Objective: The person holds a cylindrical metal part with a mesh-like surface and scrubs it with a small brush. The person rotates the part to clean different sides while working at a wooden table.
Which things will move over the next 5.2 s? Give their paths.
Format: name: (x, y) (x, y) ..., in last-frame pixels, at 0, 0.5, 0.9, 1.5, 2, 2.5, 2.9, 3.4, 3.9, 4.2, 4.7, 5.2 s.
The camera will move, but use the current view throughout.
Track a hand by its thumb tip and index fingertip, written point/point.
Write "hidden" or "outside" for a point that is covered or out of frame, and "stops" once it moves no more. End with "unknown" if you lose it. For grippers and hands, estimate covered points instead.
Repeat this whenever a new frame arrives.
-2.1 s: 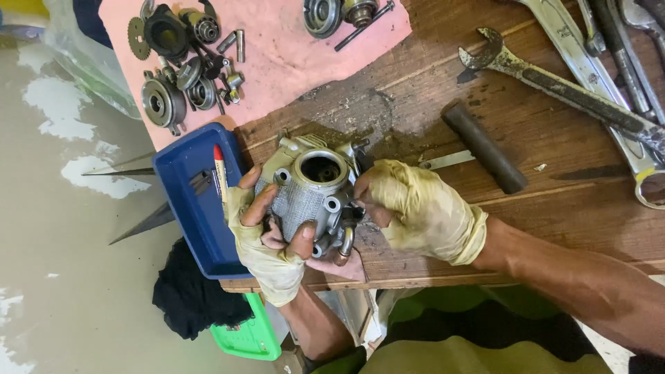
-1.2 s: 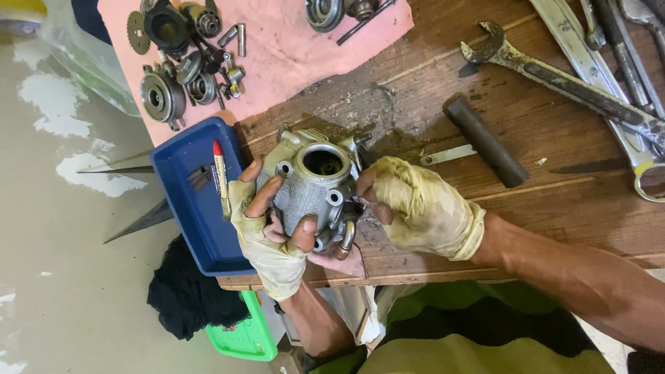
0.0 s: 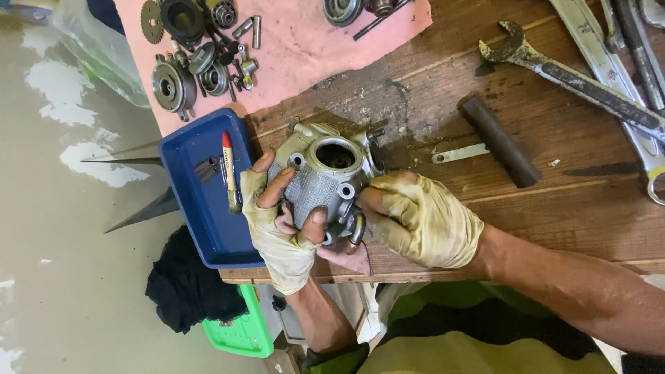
small thin cleaning tool: hidden (368, 195) (373, 185) (369, 167) (376, 186) (368, 197) (363, 205) (409, 204) (394, 214) hidden hidden hidden
right hand: (374, 224)/(368, 211) (393, 207)/(381, 203) (386, 191)/(383, 193) (381, 167)/(379, 169) (390, 182)/(385, 188) (387, 202)/(377, 194) (381, 213)/(373, 198) (376, 200)/(376, 198) (376, 213)/(362, 194) (385, 215)/(372, 208) (373, 214)/(364, 209) (389, 213)/(363, 213)

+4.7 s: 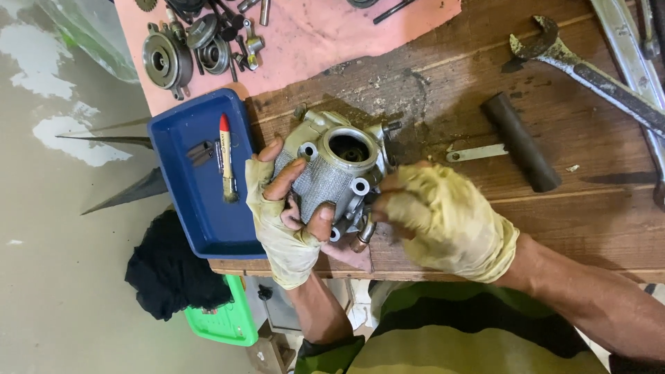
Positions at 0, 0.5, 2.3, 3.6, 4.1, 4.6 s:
silver metal cylinder head: (335, 177) (334, 178) (326, 178) (316, 177) (318, 179) (320, 182)
small pink rag: (351, 257) (352, 258) (339, 263) (329, 258) (339, 265) (343, 268)
left hand: (327, 205)/(301, 161) (326, 205)/(302, 162) (299, 200)/(298, 161) (298, 204)/(289, 168) stops
right hand: (383, 211)/(375, 204) (399, 210)/(375, 209) (375, 239)/(355, 226) (363, 263)/(352, 253) (360, 232)/(359, 225) (374, 225)/(362, 213)

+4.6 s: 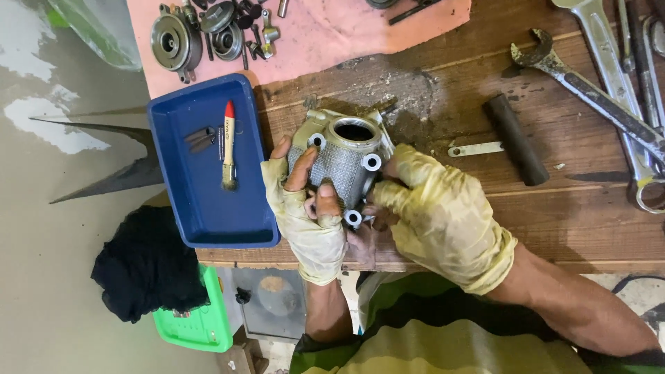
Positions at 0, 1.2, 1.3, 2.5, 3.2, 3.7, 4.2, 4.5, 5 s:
right hand: (386, 208)/(375, 196) (360, 194)/(335, 169) (369, 212)/(359, 193) (382, 190)/(370, 181) (376, 217)/(367, 196) (374, 200)/(371, 205) (376, 213)/(363, 194) (382, 204)/(372, 196) (446, 204)/(401, 203)

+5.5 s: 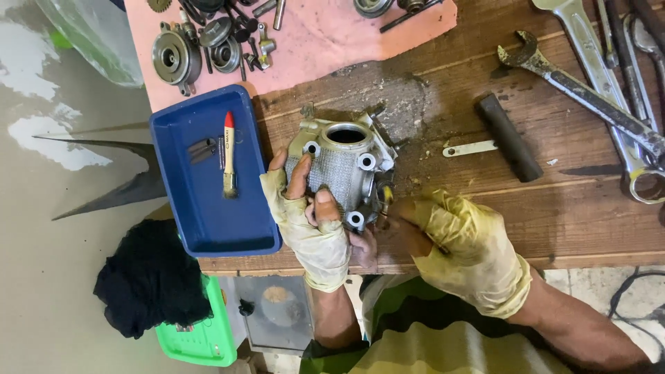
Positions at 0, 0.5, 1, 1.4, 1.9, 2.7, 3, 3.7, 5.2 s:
small thin cleaning tool: (422, 233) (404, 247) (404, 250) (416, 279) (414, 209) (386, 196) hidden hidden hidden
left hand: (319, 191)/(307, 157) (320, 192)/(309, 160) (331, 204)/(306, 172) (333, 202)/(307, 169) (331, 204)/(309, 170) (332, 204)/(308, 171) (332, 205)/(307, 170) (331, 194)/(303, 163) (331, 201)/(298, 168)
right hand: (405, 220)/(396, 210) (421, 279)/(413, 236) (424, 256)/(413, 259) (442, 276)/(427, 262) (435, 226)/(430, 213) (379, 231)/(385, 195) (401, 215)/(384, 195) (393, 227)/(376, 200) (403, 228)/(384, 210)

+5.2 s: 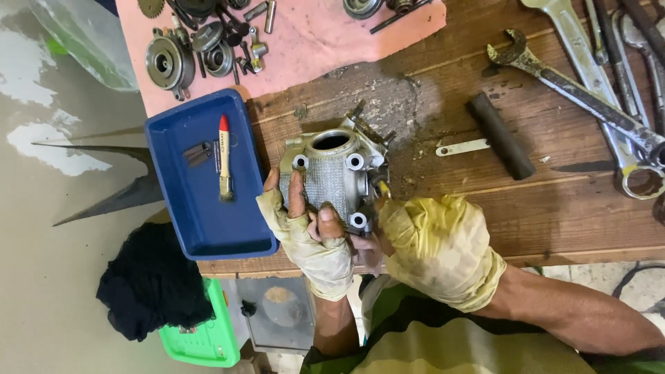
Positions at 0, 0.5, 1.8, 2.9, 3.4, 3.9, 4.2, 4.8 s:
right hand: (397, 229)/(377, 212) (394, 221)/(373, 199) (399, 226)/(380, 204) (364, 242)/(374, 198) (379, 221)/(386, 203) (390, 224)/(372, 198) (409, 228)/(385, 201) (385, 246)/(374, 224)

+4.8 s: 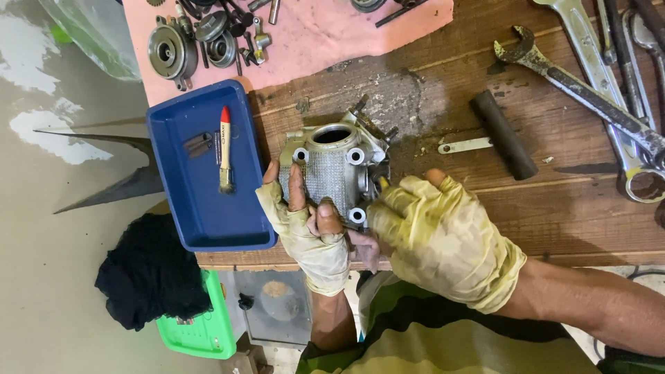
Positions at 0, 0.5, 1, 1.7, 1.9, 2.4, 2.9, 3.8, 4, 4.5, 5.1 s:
silver metal cylinder head: (331, 169) (329, 169) (330, 168) (331, 168) (330, 168) (330, 167) (326, 168) (330, 168) (332, 167) (332, 168) (337, 230)
left hand: (322, 206)/(294, 166) (318, 206)/(293, 168) (322, 206)/(293, 167) (325, 196)/(293, 162) (324, 197)/(292, 163) (326, 198)/(293, 160) (318, 206)/(292, 166) (324, 195)/(291, 159) (329, 193)/(294, 157) (329, 197)/(292, 160) (312, 287)/(297, 247)
right hand: (383, 242)/(374, 219) (394, 220)/(378, 195) (386, 214)/(372, 193) (379, 210)/(372, 204) (377, 211)/(373, 204) (363, 206)/(370, 197) (375, 192)/(362, 182) (437, 257)/(379, 185) (416, 253)/(383, 196) (406, 203)/(386, 202) (479, 266)/(473, 250)

